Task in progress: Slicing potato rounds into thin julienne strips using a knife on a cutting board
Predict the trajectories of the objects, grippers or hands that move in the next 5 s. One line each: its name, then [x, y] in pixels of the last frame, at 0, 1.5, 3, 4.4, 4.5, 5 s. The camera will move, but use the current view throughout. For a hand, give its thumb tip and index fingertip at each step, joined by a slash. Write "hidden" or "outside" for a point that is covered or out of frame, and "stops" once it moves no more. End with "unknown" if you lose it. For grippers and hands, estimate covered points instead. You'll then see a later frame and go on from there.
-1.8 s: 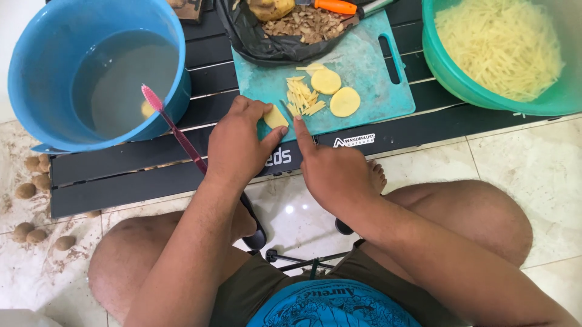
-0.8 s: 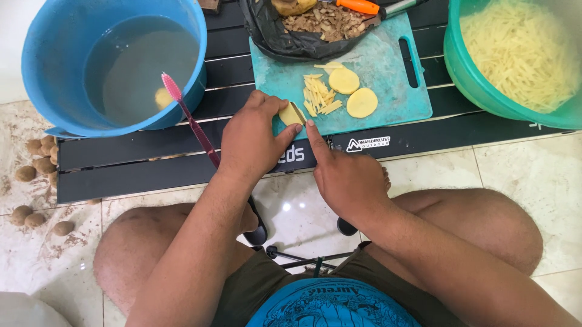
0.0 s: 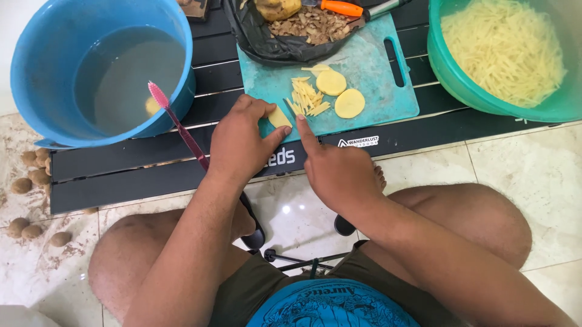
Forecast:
right hand: [316, 156]/[300, 119] [313, 161]/[292, 123] [309, 157]/[294, 120] [313, 166]/[297, 127] stops

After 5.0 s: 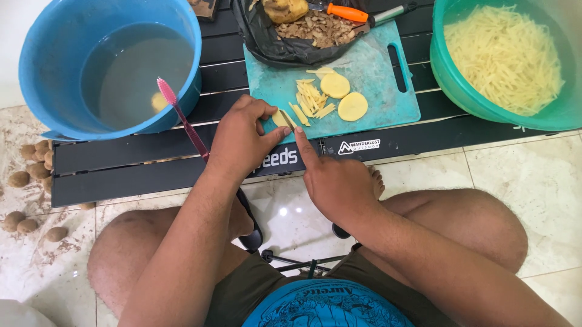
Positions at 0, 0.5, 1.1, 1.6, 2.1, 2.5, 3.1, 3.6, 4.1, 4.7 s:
right hand: [312, 170]/[298, 130] [307, 166]/[292, 126] [312, 158]/[300, 122] [313, 163]/[299, 127] [309, 164]/[295, 128] [305, 156]/[290, 121] [317, 171]/[302, 135] [318, 173]/[303, 137] [316, 171]/[302, 135] [306, 160]/[291, 124]

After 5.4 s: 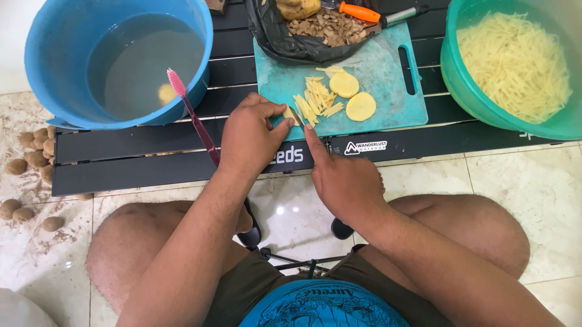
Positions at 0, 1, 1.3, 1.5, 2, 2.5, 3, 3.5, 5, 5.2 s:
small knife with orange handle: [298, 120] [291, 110] [297, 117] [298, 122] [293, 118] [297, 121] [294, 120] [295, 117] [298, 126] [296, 126]
right hand: [321, 167]/[309, 128] [311, 150]/[300, 112] [323, 163]/[310, 126] [323, 168]/[309, 130] [312, 164]/[299, 126] [321, 167]/[309, 128] [313, 169]/[300, 130] [317, 164]/[304, 126] [319, 171]/[308, 132] [320, 172]/[308, 132]

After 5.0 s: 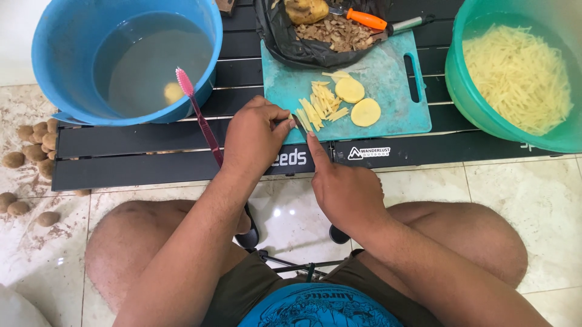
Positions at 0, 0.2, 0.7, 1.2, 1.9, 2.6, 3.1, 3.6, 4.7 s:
small knife with orange handle: [302, 128] [301, 127] [297, 124] [297, 123] [305, 122] [300, 128] [294, 124] [298, 130] [336, 125]
left hand: [287, 126]/[287, 116] [288, 126]/[288, 117] [288, 126]/[287, 119] [286, 126]/[286, 118] [286, 127]/[284, 121] [286, 128]/[285, 120] [287, 126]/[286, 121] [285, 127]/[285, 121] [308, 130]/[322, 118]
right hand: [322, 174]/[312, 134] [323, 175]/[312, 134] [314, 172]/[306, 132] [314, 168]/[305, 132] [324, 167]/[316, 130] [322, 175]/[311, 136] [309, 174]/[302, 133] [317, 173]/[309, 136] [350, 148]/[340, 130]

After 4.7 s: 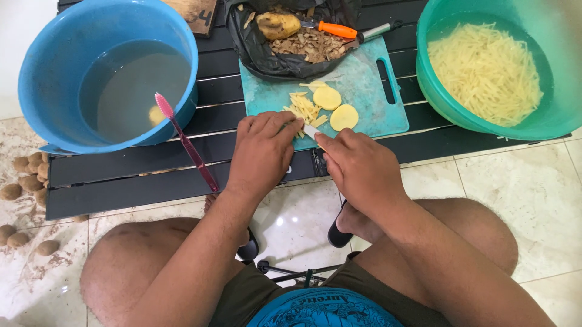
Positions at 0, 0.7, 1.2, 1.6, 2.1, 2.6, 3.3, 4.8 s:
small knife with orange handle: [314, 134] [385, 125] [399, 148] [394, 133] [388, 104] [379, 110] [346, 133] [300, 148]
half-round potato slice: [318, 85] [318, 85] [318, 85] [318, 85] [331, 98] [341, 109] [320, 95] [274, 146]
teal cutting board: [324, 95] [322, 97] [323, 122] stops
pile of potato strips: [305, 112] [307, 139] stops
left hand: [288, 140]/[301, 128] [279, 145]/[269, 113] [283, 167]/[269, 139] [313, 149]/[309, 129] [315, 103]/[322, 99] [320, 114]/[327, 107] [309, 103]/[305, 108] [275, 166]/[267, 136]
right hand: [329, 155]/[319, 139] [391, 142]/[384, 132] [404, 166]/[396, 160] [399, 149]/[389, 142] [388, 123]/[375, 115] [386, 127]/[370, 120] [371, 143]/[355, 147] [324, 181]/[313, 156]

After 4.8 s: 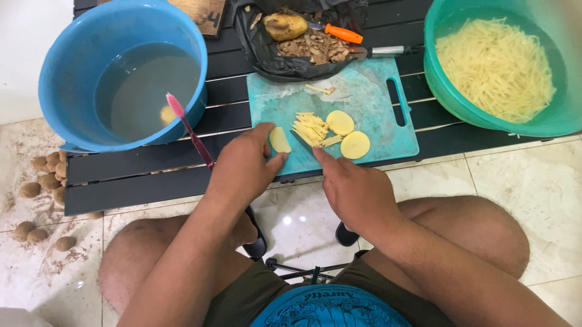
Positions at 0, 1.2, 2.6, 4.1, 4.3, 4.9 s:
small knife with orange handle: [305, 144] [289, 145] [284, 131] [285, 145] [281, 144] [290, 135]
right hand: [329, 175]/[318, 151] [316, 187]/[300, 152] [308, 170]/[295, 140] [310, 186]/[295, 153] [306, 184]/[291, 152] [311, 177]/[299, 142]

